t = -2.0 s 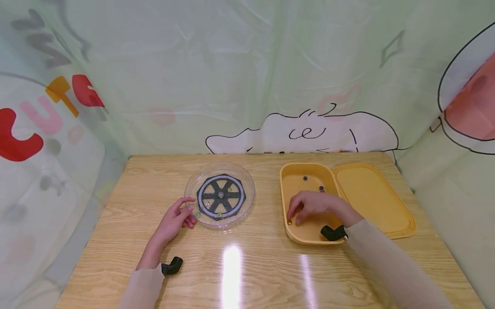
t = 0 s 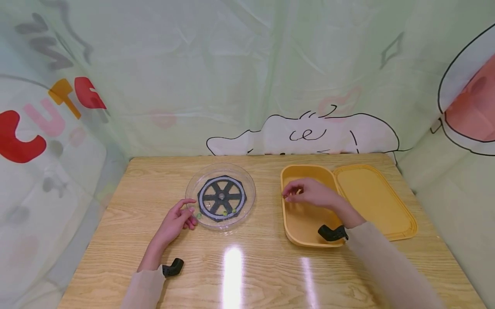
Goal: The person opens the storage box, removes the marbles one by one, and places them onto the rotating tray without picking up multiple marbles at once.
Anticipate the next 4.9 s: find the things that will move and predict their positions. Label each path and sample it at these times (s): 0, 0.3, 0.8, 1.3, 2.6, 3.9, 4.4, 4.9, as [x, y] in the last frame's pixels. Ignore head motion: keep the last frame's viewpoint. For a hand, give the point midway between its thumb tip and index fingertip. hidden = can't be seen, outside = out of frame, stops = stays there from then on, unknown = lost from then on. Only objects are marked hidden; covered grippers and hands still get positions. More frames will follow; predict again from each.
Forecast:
tinted glass marble: [285, 197] [275, 191] [246, 190] [230, 192] hidden hidden hidden hidden
blue marble: [306, 180] [306, 180] [306, 180] [306, 180] hidden [298, 184] [288, 182] [278, 176]
right hand: [295, 198] [286, 191] [259, 190] [242, 192] [304, 173] [306, 186] [298, 183] [287, 177]

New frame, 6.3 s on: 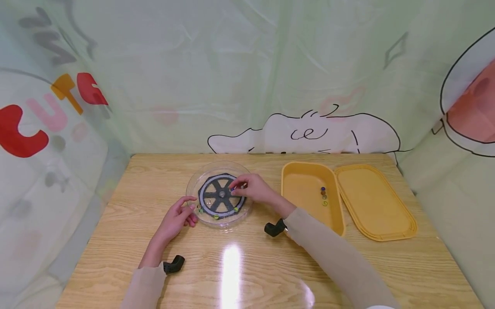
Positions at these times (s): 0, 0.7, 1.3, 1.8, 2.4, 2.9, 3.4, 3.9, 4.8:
blue marble: [233, 190] [225, 199] stops
right hand: [242, 191] [236, 199] [243, 189] [284, 176] [309, 182] [310, 185] [315, 202] [315, 200] [314, 209]

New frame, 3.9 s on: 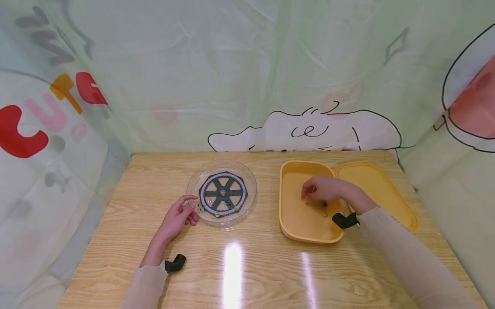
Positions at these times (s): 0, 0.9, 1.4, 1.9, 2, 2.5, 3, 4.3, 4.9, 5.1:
yellow-green marble: [324, 201] [324, 201] [324, 201] [324, 201] [324, 201] [310, 217] [296, 232] [282, 203] [252, 189] [246, 189]
right hand: [316, 198] [315, 207] [317, 206] [318, 219] [316, 221] [310, 232] [312, 235] [295, 202] [264, 189] [257, 189]

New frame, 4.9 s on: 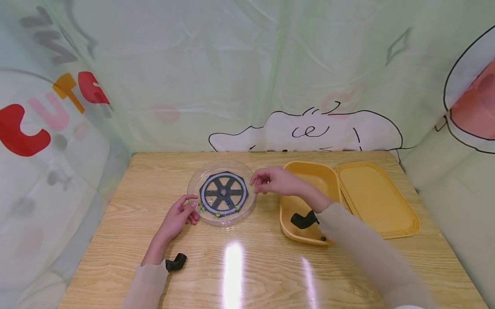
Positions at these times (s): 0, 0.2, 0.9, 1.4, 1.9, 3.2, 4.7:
yellow-green marble: [253, 189] [246, 188] [243, 187] [220, 193] stops
right hand: [264, 189] [257, 189] [255, 187] [286, 176] [310, 174] [324, 214] [336, 231]

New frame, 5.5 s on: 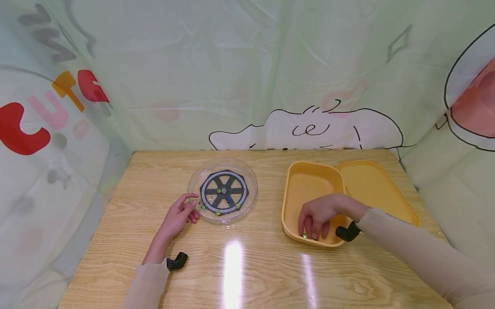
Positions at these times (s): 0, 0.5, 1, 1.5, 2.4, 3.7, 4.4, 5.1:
clear glass marble: [305, 235] [299, 231] [298, 212] [280, 191] [244, 183] [223, 213] stops
blue marble: [324, 238] [324, 238] [324, 238] [324, 238] [324, 238] [324, 238] [293, 181] [291, 183]
right hand: [320, 236] [313, 228] [311, 212] [290, 192] [255, 184] [305, 170] [304, 183] [302, 186]

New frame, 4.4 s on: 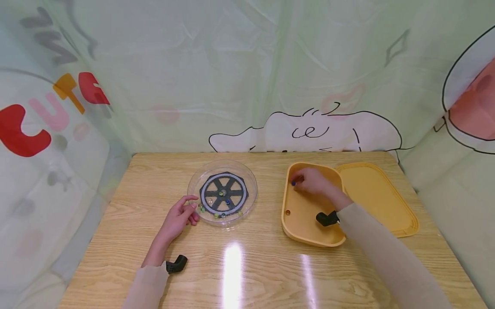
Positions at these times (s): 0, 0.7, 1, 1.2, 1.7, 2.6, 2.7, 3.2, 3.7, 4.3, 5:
blue marble: [293, 183] [291, 185] [292, 184] [292, 181] [295, 174] [258, 182] [254, 184] [243, 189] [232, 202] hidden hidden
right hand: [303, 185] [301, 188] [302, 187] [302, 184] [305, 176] [269, 184] [265, 185] [254, 190] [253, 189] [283, 180] [301, 204]

